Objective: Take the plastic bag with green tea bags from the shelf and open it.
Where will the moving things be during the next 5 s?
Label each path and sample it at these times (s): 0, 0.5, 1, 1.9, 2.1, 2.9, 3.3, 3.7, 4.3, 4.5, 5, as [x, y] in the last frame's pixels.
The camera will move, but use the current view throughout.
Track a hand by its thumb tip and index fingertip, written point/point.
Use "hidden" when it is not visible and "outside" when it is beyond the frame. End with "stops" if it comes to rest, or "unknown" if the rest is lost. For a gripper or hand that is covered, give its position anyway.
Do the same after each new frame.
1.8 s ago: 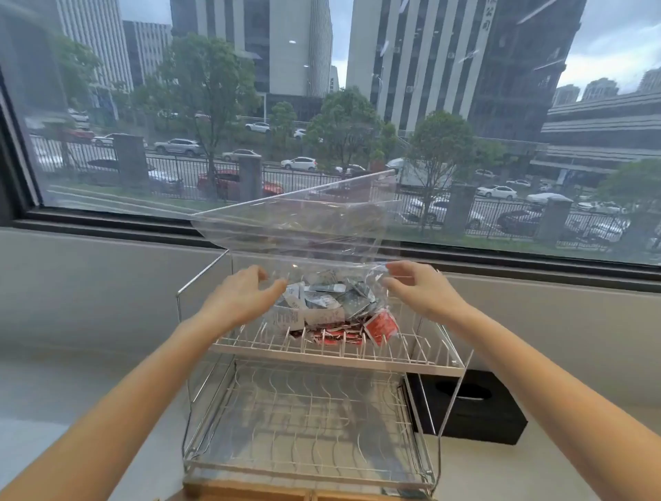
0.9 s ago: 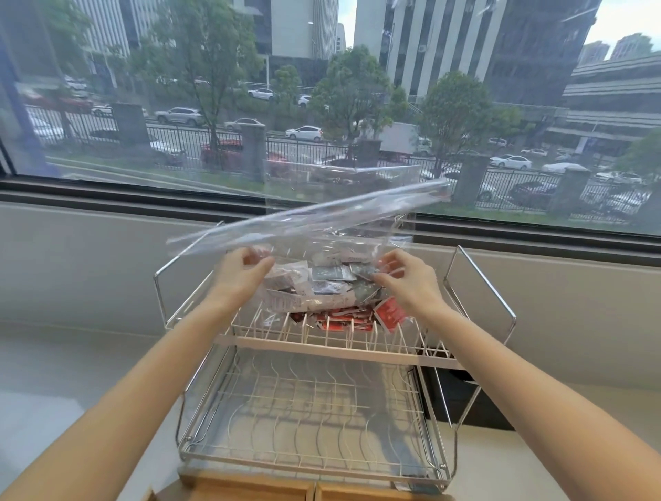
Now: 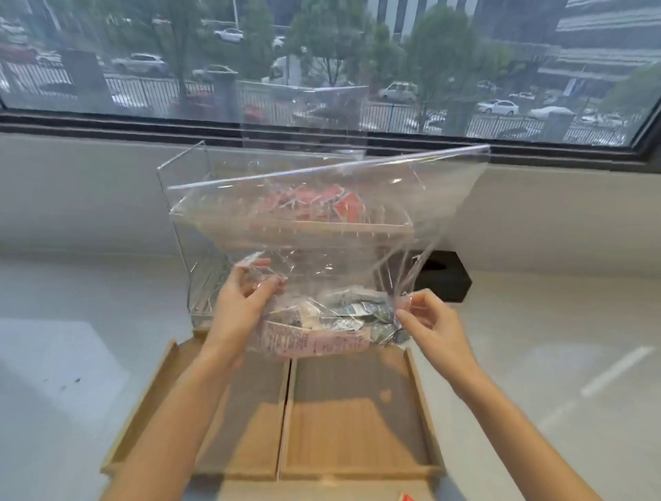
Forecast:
clear plastic bag for green tea: [328, 253] [349, 380] [352, 382] [355, 382] [350, 390] [351, 403] [349, 399] [351, 383] [353, 376] [348, 362] [348, 372]
bunch of green tea bags: [330, 325] [342, 411] [342, 419] [342, 427] [340, 428] [339, 431] [339, 432] [341, 431] stops
left hand: [278, 274]/[273, 260] [300, 366]/[303, 355] [300, 344]/[302, 336] [308, 342]/[313, 333] [307, 341]/[312, 331] [314, 362]/[298, 354] [311, 358]/[300, 351] [295, 354]/[298, 347] [284, 340]/[291, 338] [282, 336]/[287, 334] [278, 338]/[282, 334]
right hand: [395, 312]/[398, 315] [397, 394]/[399, 395] [444, 323]/[451, 302] [340, 301]/[334, 312] [307, 331]/[310, 354] [312, 364]/[305, 377] [314, 360]/[302, 362] [348, 282]/[337, 272] [374, 286]/[373, 299] [374, 262]/[365, 271] [388, 299]/[405, 325]

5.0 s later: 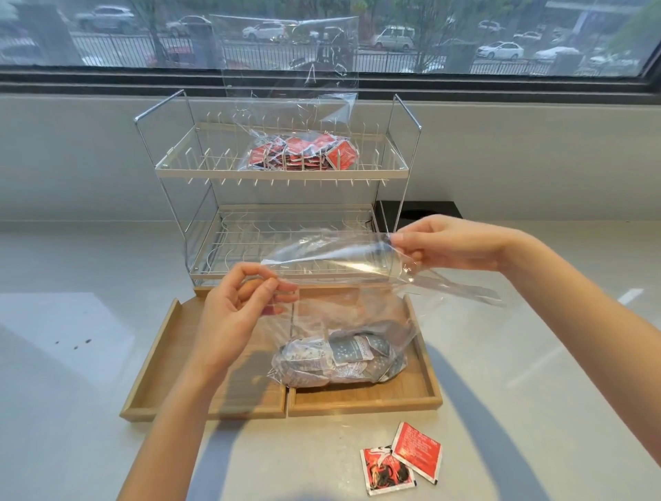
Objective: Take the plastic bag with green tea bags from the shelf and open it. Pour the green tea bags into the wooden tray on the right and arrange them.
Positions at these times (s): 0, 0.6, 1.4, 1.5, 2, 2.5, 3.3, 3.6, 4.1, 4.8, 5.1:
clear plastic bag for green tea: [346, 310] [343, 288] [339, 289] [338, 292] [333, 293] [337, 306] [345, 330] [353, 334] [353, 292] [355, 234] [347, 187]
bunch of green tea bags: [339, 358] [339, 356] [334, 357] [335, 357] [335, 354] [338, 360] [349, 369] [356, 366] [350, 318] [357, 345] [354, 348]
left hand: [276, 282]/[280, 277] [272, 275]/[274, 272] [269, 258]/[272, 256] [276, 271]/[275, 261] [300, 379]/[286, 342] [299, 362]/[283, 326] [286, 389]/[291, 367] [283, 367]/[297, 346] [275, 261]/[283, 249] [264, 126]/[267, 133] [246, 72]/[246, 68]
right hand: [384, 238]/[401, 262] [439, 169]/[422, 188] [374, 357]/[383, 324] [374, 357]/[383, 331] [371, 356]/[384, 335] [391, 350]/[398, 350] [425, 380]/[425, 367] [439, 358]/[434, 351] [449, 248]/[441, 260] [486, 107]/[473, 133] [479, 64]/[468, 87]

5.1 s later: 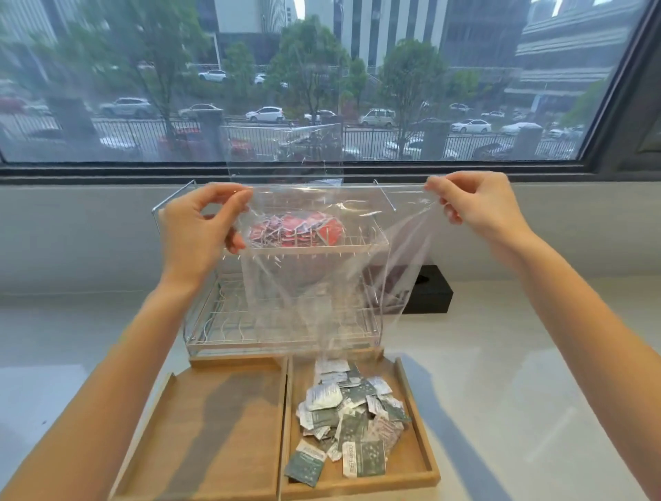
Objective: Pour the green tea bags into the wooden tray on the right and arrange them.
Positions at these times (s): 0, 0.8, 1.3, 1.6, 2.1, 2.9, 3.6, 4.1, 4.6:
clear plastic bag for green tea: [333, 263] [325, 374] [325, 384] [325, 384] [320, 370] [352, 377] [480, 383] [461, 363] [443, 355]
left hand: [249, 187]/[249, 183] [265, 466]/[273, 459] [252, 414]/[255, 417] [252, 374]/[246, 372] [255, 358]/[260, 355] [268, 343]/[271, 348] [400, 330]/[403, 327] [415, 333]/[399, 316] [418, 325]/[400, 309]
right hand: [427, 174]/[423, 188] [408, 433]/[408, 419] [412, 394]/[415, 386] [389, 352]/[393, 347] [388, 352]/[389, 338] [446, 334]/[446, 342] [559, 323]/[557, 332] [515, 317]/[508, 322] [465, 335]/[464, 315]

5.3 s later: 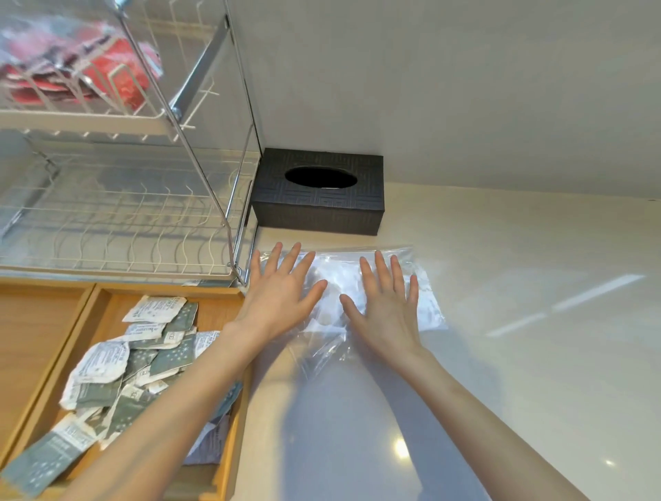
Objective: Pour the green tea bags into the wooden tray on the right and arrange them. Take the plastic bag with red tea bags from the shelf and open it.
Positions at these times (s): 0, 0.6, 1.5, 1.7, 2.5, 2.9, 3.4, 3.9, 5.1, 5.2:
clear plastic bag for green tea: [339, 300] [306, 312] stops
clear plastic bag for red tea: [72, 41] [72, 41] [72, 41] [72, 41] outside outside hidden outside outside outside
bunch of red tea bags: [77, 67] [77, 67] [77, 67] [77, 67] [71, 71] outside outside outside outside outside
left hand: [323, 280]/[311, 246] [205, 309]/[200, 226] outside outside outside outside unknown
right hand: [345, 293]/[363, 254] [252, 318]/[277, 235] outside outside [99, 19]/[135, 6] outside unknown

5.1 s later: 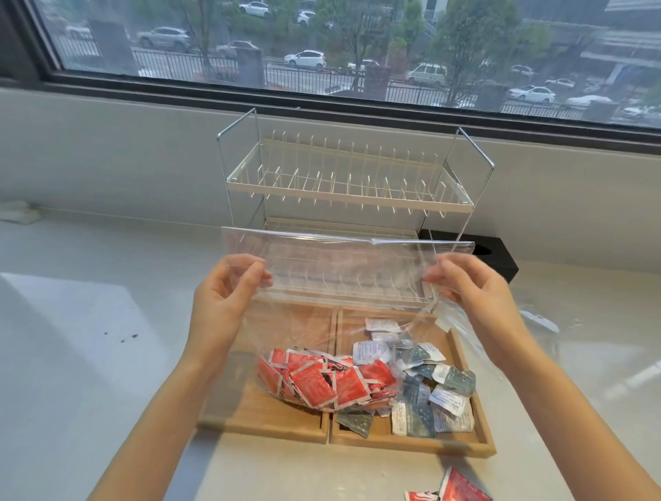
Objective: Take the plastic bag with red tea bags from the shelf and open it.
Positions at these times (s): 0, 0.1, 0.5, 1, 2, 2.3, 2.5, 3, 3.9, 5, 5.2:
clear plastic bag for red tea: [336, 315] [335, 315] [337, 334] [338, 344] [334, 321] [327, 324] [327, 314] [319, 316] [314, 308] [315, 305] [315, 297]
bunch of red tea bags: [327, 379] [328, 379] [328, 383] [330, 385] [326, 387] [325, 388] [326, 389] [323, 388] [319, 384] [313, 382] [311, 382]
left hand: [264, 264]/[266, 264] [273, 264]/[275, 264] [326, 294]/[331, 286] [328, 304]/[306, 291] [306, 246]/[312, 248] [285, 238]/[292, 243] [275, 234]/[283, 239] [261, 223]/[266, 229] [234, 220]/[243, 223] [215, 199]/[224, 209] [208, 200]/[220, 201]
right hand: [445, 255]/[431, 252] [460, 223]/[444, 222] [339, 236]/[330, 252] [317, 290]/[313, 308] [323, 212]/[307, 218] [342, 279]/[337, 295] [349, 240]/[344, 247] [366, 259]/[370, 282] [390, 245]/[391, 266] [361, 372]/[385, 325] [361, 372]/[367, 346]

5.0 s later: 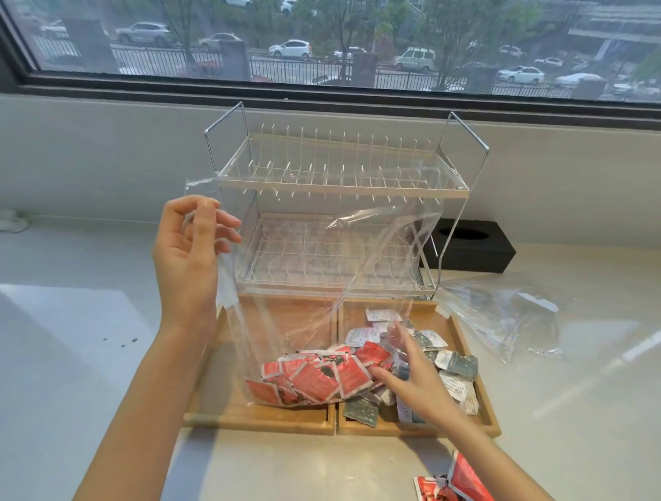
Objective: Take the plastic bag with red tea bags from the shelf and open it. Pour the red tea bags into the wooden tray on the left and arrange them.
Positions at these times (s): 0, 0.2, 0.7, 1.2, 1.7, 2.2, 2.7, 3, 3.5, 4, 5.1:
clear plastic bag for red tea: [315, 300] [315, 291] [333, 286] [320, 289] [287, 342] [286, 348] [281, 335] [276, 309] [280, 245] [320, 219] [338, 340]
bunch of red tea bags: [318, 377] [316, 377] [323, 376] [318, 368] [292, 387] [290, 381] [286, 345] [284, 339] [285, 354] [289, 360] [289, 360]
left hand: [207, 198]/[217, 207] [199, 198]/[211, 199] [292, 402]/[265, 346] [265, 370]/[255, 330] [220, 386]/[226, 372] [215, 393]/[218, 372] [177, 322]/[190, 318] [158, 271]/[174, 264] [131, 181]/[153, 171] [199, 216]/[201, 204] [255, 331]/[254, 330]
right hand: [365, 363]/[386, 315] [364, 363]/[369, 337] [364, 369]/[368, 340] [365, 369]/[368, 332] [339, 367]/[347, 344] [352, 373]/[353, 361] [361, 298]/[355, 294] [362, 244]/[357, 245] [380, 158]/[372, 161] [441, 186]/[440, 175] [422, 331]/[420, 324]

